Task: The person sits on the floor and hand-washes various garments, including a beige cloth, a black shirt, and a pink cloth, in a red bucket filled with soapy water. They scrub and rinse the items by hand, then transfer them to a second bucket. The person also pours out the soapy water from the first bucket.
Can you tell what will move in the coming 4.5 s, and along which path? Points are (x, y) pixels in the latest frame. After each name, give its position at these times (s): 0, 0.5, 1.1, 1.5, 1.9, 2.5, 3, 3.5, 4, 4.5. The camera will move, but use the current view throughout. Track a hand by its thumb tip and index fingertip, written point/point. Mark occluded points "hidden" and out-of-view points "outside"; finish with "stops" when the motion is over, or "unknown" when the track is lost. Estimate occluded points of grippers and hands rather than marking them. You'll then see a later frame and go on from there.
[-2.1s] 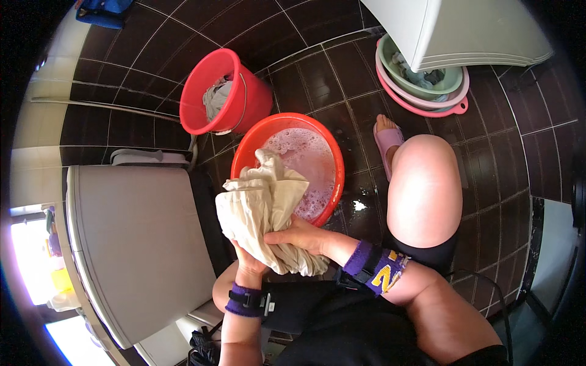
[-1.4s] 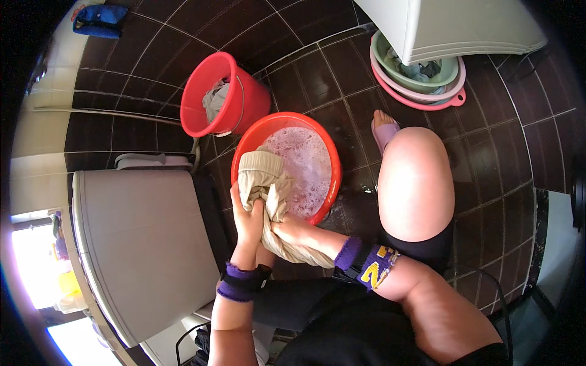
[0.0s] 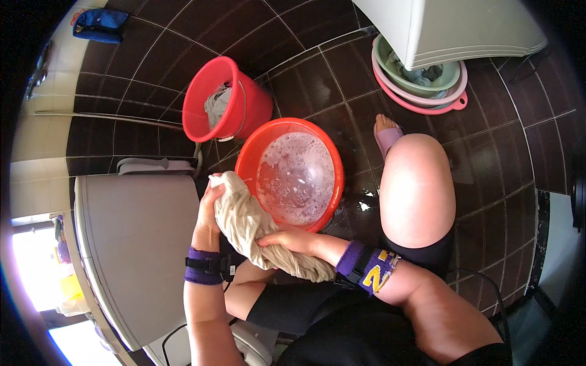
beige cloth: (256, 231) (266, 234) (263, 223) (266, 225) (260, 229) (265, 228) (283, 251) (278, 211) (233, 149) (211, 108)
left hand: (221, 186)/(226, 177) (263, 193)/(256, 188) (236, 166)/(240, 158) (206, 182)/(243, 163) (220, 179)/(233, 174) (269, 186)/(266, 177) (283, 188)/(279, 188) (233, 173)/(240, 171) (232, 210)/(230, 178) (232, 156)/(225, 149)
right hand: (259, 240)/(254, 247) (271, 244)/(274, 233) (261, 235)/(272, 200) (271, 213)/(254, 227) (262, 217)/(251, 234) (254, 238)/(265, 222) (267, 235)/(278, 222) (266, 217)/(272, 203) (210, 108)/(197, 135) (296, 163)/(302, 152)

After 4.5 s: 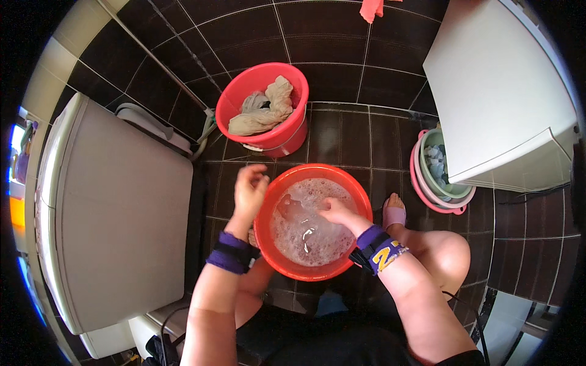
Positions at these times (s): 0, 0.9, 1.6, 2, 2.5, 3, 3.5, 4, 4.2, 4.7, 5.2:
white garment: hidden (316, 234) (319, 219) (308, 217) (308, 225) (328, 215) (309, 219) (316, 231) (318, 229) (317, 230) (303, 221)
left hand: (267, 180)/(263, 169) (294, 239)/(289, 227) (284, 224)/(289, 224) (275, 222)/(282, 218) (296, 235)/(289, 232) (315, 236)/(311, 228) (293, 225)/(294, 223) (306, 231)/(303, 224) (298, 223)/(311, 220) (269, 238)/(279, 223) (296, 234)/(289, 217)
right hand: (316, 210)/(320, 200) (318, 238)/(312, 234) (345, 215)/(351, 212) (326, 225)/(331, 203) (325, 211)/(320, 210) (354, 190)/(342, 185) (309, 236)/(313, 227) (320, 226)/(318, 224) (319, 234)/(321, 233) (351, 211)/(349, 203) (318, 214)/(314, 200)

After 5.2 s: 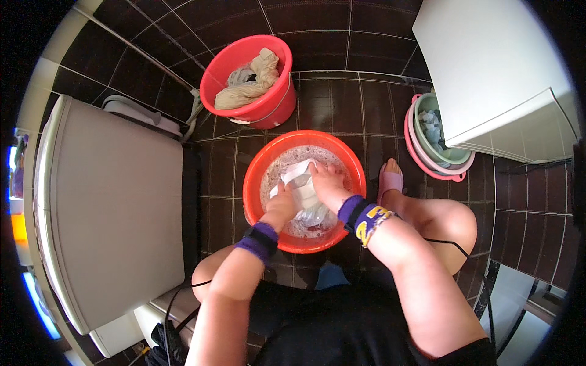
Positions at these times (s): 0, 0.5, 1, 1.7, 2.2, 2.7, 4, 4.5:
white garment: (302, 188) (314, 203) (308, 187) (255, 166) (304, 173) (298, 188) (207, 149) (300, 173)
left hand: (295, 201)/(288, 185) (298, 207)/(296, 202) (277, 196)/(278, 174) (171, 216)/(164, 142) (297, 197)/(293, 174) (292, 201)/(288, 198) (113, 148)/(114, 126) (284, 183)/(275, 173)
right hand: (318, 180)/(312, 166) (319, 184)/(319, 180) (325, 167)/(315, 145) (350, 151)/(287, 60) (319, 186)/(311, 166) (310, 189)/(309, 190) (283, 204)/(275, 174) (311, 179)/(323, 159)

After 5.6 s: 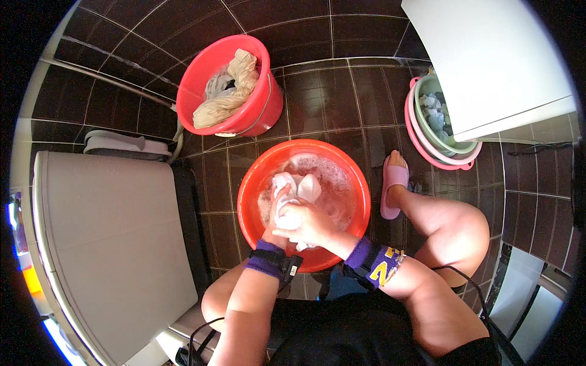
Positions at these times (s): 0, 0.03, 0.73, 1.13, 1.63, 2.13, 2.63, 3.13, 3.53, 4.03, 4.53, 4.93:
white garment: (293, 199) (290, 199) (279, 223) (284, 229) (290, 189) (289, 198) (284, 227) (341, 280) (329, 263) (322, 240) (318, 242) (330, 284)
left hand: (279, 185)/(288, 184) (278, 187)/(288, 186) (249, 207)/(267, 193) (265, 235)/(280, 224) (299, 209)/(287, 201) (287, 214)/(282, 210) (297, 224)/(292, 203) (283, 225)/(274, 201) (268, 207)/(268, 179) (256, 178)/(270, 168) (239, 184)/(266, 175) (243, 197)/(254, 187)
right hand: (278, 229)/(281, 219) (277, 227)/(281, 218) (307, 190)/(306, 212) (259, 204)/(259, 201) (305, 190)/(301, 172) (306, 188)/(306, 185) (273, 202)/(270, 199) (333, 180)/(319, 193) (307, 199)/(298, 179) (299, 230)/(291, 188) (303, 221)/(283, 221) (298, 230)/(275, 245)

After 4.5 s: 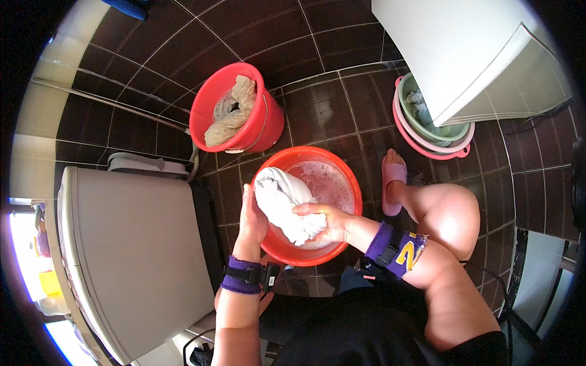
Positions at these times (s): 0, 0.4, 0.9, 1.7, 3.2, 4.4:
white garment: (287, 205) (281, 222) (284, 222) (300, 231) (227, 114) (227, 114)
black garment: (201, 356) (201, 356) (201, 356) (201, 356) (201, 356) (180, 347)
left hand: (245, 184)/(269, 177) (244, 190)/(254, 183) (280, 186)/(277, 185) (288, 199)/(290, 201) outside outside/(180, 357)
right hand: (297, 210)/(283, 213) (291, 216)/(274, 232) (282, 236)/(276, 211) (293, 238)/(301, 221) (202, 336)/(188, 319) (199, 342)/(172, 319)

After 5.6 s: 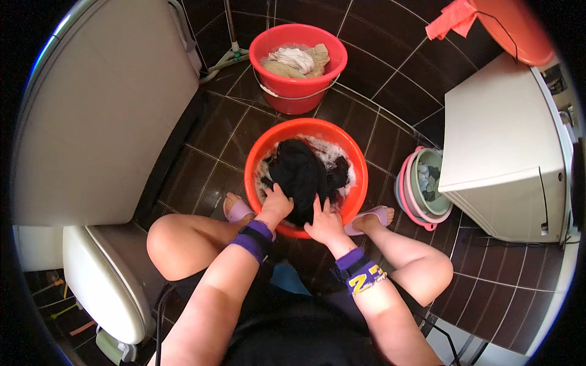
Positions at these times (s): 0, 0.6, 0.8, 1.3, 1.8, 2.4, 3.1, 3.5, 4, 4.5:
black garment: (302, 178) (303, 208) (304, 220) (309, 216) (308, 204) (304, 203) (303, 228) (299, 231) (322, 228) (376, 222)
orange-red plastic basin: (307, 178) (306, 200) (307, 210) (310, 220) stops
left hand: (290, 200)/(273, 185) (284, 230)/(273, 215) (284, 238)/(275, 224) (293, 236)/(290, 203) (301, 232)/(296, 205) (291, 223)/(286, 218) (292, 241)/(287, 226) (283, 228)/(281, 223) (300, 215)/(297, 190) (311, 201)/(319, 188)
right hand: (306, 225)/(318, 193) (307, 250)/(315, 219) (307, 260)/(316, 229) (300, 247)/(315, 211) (305, 239)/(309, 232) (307, 229)/(306, 231) (305, 219)/(304, 209) (304, 210)/(303, 208) (342, 199)/(344, 199) (459, 202)/(450, 194)

